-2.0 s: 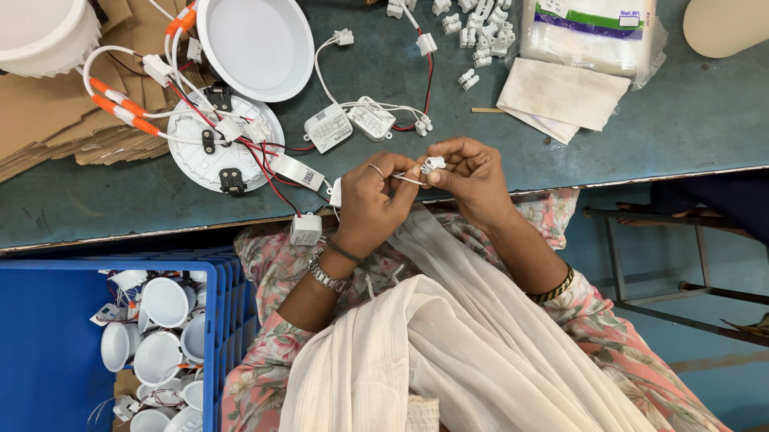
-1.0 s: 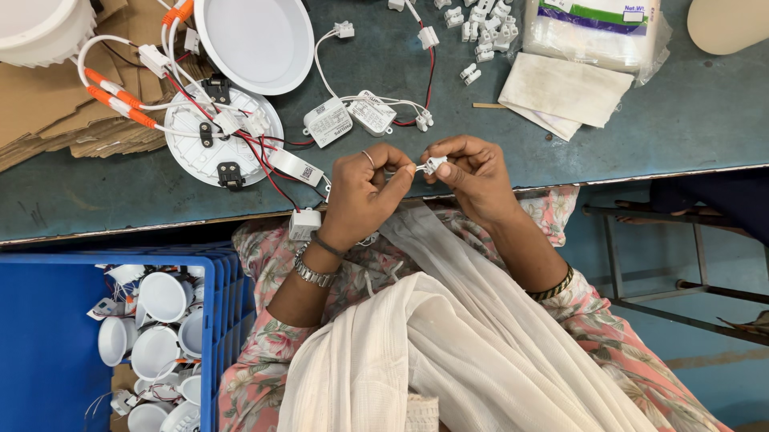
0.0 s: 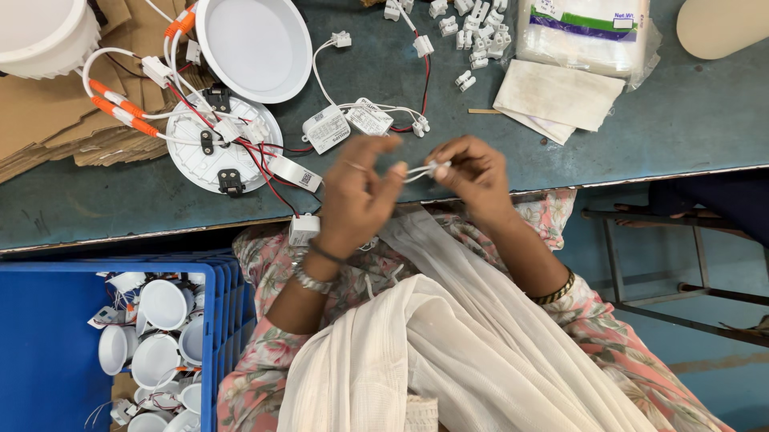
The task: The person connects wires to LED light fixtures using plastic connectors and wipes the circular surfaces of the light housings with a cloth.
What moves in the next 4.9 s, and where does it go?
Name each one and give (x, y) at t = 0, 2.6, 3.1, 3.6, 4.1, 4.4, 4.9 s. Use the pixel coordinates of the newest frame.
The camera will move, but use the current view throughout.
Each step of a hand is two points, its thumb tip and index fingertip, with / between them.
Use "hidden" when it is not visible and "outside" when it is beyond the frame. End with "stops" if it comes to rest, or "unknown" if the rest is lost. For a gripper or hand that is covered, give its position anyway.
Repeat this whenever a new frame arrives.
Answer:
small white wire connector: (440, 167) (416, 107) (416, 107) (416, 107) (418, 122) (453, 106) (453, 106)
flat white square LED driver: (331, 187) (331, 187) (331, 187) (331, 187) (331, 187) (332, 183) (314, 175)
round white LED downlight: (223, 144) (223, 144) (223, 144) (223, 144) (223, 144) (224, 145) (207, 135)
right hand: (437, 170)/(442, 160) (454, 117)/(452, 110) (453, 132)/(451, 123) (450, 131)/(448, 123) (422, 127)/(421, 119) (343, 166)/(337, 131) (364, 147)/(369, 124)

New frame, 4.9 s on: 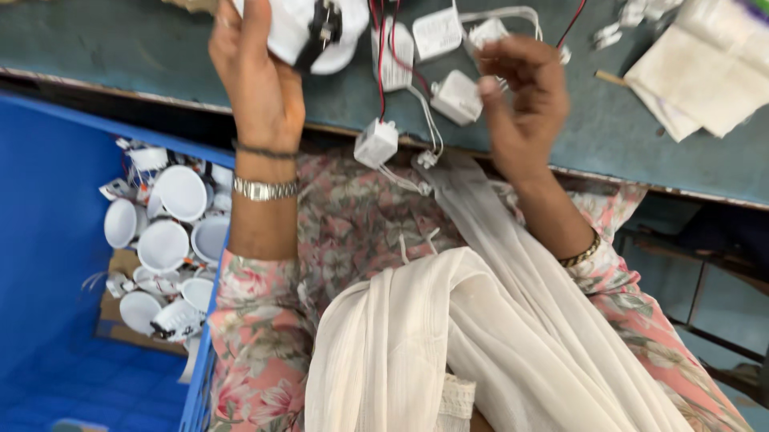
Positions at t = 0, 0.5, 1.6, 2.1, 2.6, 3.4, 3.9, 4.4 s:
round white LED downlight: (306, 18) (310, 34) (268, 63) (292, 77) (372, 56) (556, 83) outside outside
white LED driver with blue label: (376, 143) (376, 143) (547, 33) (561, 8) outside outside stops
off-white wiping cloth: (697, 70) (697, 70) (697, 70) (697, 70) (697, 70) (697, 70) (697, 70) (712, 79)
left hand: (259, 0)/outside (257, 0)/(256, 3) (340, 102)/(318, 84) (249, 75)/(238, 83) (336, 110)/(311, 34) (503, 129)/(494, 37) (511, 49)/outside (525, 58)/outside
right hand: (480, 84)/(499, 57) (474, 173)/(460, 169) (632, 46)/(615, 60) (668, 5)/(644, 25) outside (760, 97)/outside outside (708, 93)/(752, 55)

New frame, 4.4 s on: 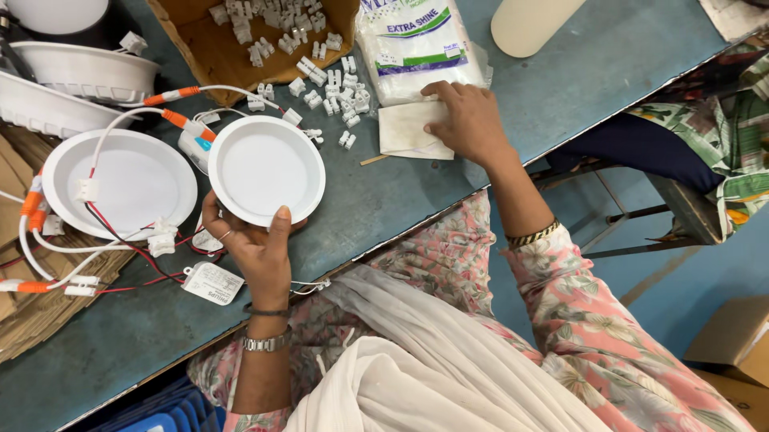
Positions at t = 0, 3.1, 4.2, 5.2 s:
round white LED downlight: (266, 172) (269, 165) (269, 165) (257, 185)
off-white wiping cloth: (415, 130) hidden (586, 68) hidden
translucent plastic bottle: (532, 22) (537, 33) (510, 49) (520, 40)
left hand: (286, 210)/(221, 189) (304, 247)/(302, 243) (311, 246)/(308, 240) (246, 182)/(190, 165)
right hand: (429, 129)/(428, 96) (621, 9)/(629, 8) (586, 57)/(542, 31) outside

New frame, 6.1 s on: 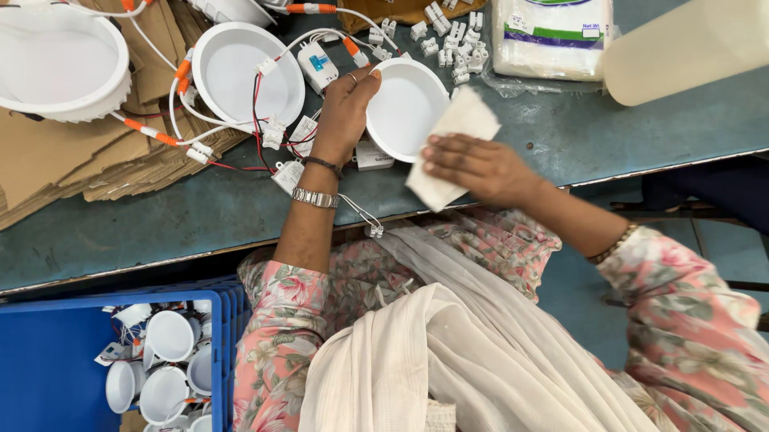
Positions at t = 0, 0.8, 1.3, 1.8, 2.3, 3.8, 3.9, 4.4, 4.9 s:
round white LED downlight: (407, 109) (419, 127) (427, 112) (432, 111) (438, 116) (451, 137) (452, 136) (439, 132) (442, 140)
off-white wiping cloth: (454, 146) (430, 123) (457, 82) (485, 100) (422, 123) (425, 157) (412, 177) (448, 140) (453, 172)
left hand: (376, 75)/(391, 78) (393, 82)/(405, 85) (410, 89)/(403, 60) (401, 83)/(401, 70) (329, 84)/(407, 73) (416, 145)/(408, 108) (414, 141)/(406, 105) (396, 132)/(390, 100) (400, 131)/(396, 101)
right hand: (445, 173)/(424, 162) (416, 208)/(397, 141) (435, 165)/(425, 82) (482, 119)/(480, 93) (397, 162)/(391, 111) (417, 183)/(427, 144) (410, 193)/(409, 156) (401, 179)/(424, 111) (435, 200)/(410, 185)

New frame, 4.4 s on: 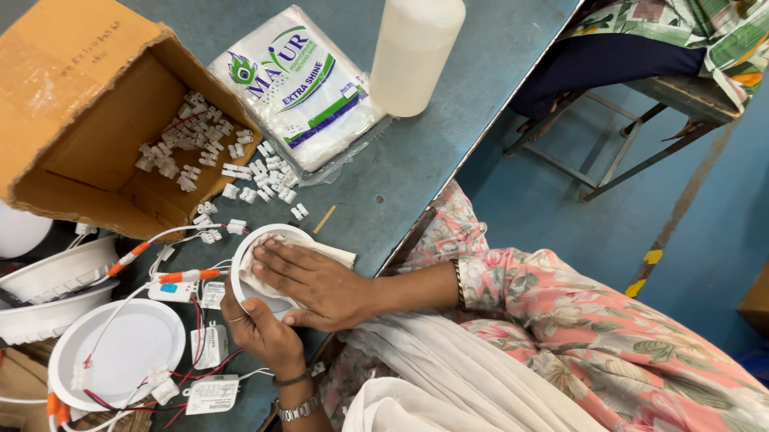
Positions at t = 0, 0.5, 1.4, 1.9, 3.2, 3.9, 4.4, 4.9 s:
round white LED downlight: (276, 271) (281, 276) (285, 272) (261, 277) (194, 268) stops
off-white wiping cloth: (294, 264) (328, 270) (332, 287) (345, 252) (351, 225) (354, 219) stops
left hand: (247, 299)/(235, 271) (247, 298)/(239, 270) (256, 300)/(243, 270) (224, 300)/(214, 279) (354, 294)/(324, 267) (362, 289)/(356, 276) stops
right hand: (282, 323)/(258, 264) (334, 300)/(302, 311) (324, 303)/(299, 299) (336, 234)/(312, 226) (357, 216)/(338, 177) (358, 210)/(342, 173) stops

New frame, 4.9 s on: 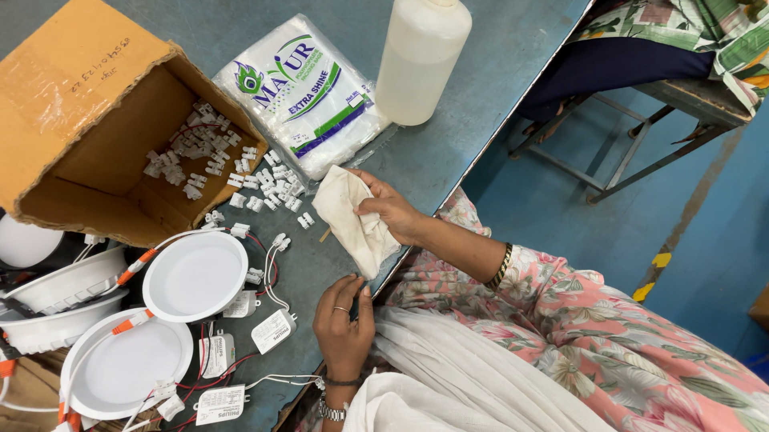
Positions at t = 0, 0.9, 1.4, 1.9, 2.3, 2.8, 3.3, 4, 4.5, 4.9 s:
off-white wiping cloth: (354, 220) (355, 221) (356, 221) (356, 220) (355, 220) (356, 222) (358, 223) (353, 221) (335, 225) (327, 232)
left hand: (364, 290)/(358, 280) (365, 290)/(360, 282) (366, 291)/(361, 283) (367, 290)/(362, 282) (366, 290)/(361, 282) (366, 289)/(360, 279) (365, 287)/(361, 277) (351, 281)/(348, 271) stops
right hand: (357, 210)/(341, 175) (358, 211)/(342, 175) (359, 210)/(341, 175) (358, 211)/(342, 175) (358, 211)/(342, 176) (357, 206)/(340, 176) (355, 194)/(341, 197) (350, 185)/(337, 195) (324, 200)/(315, 166) (317, 231)/(304, 189)

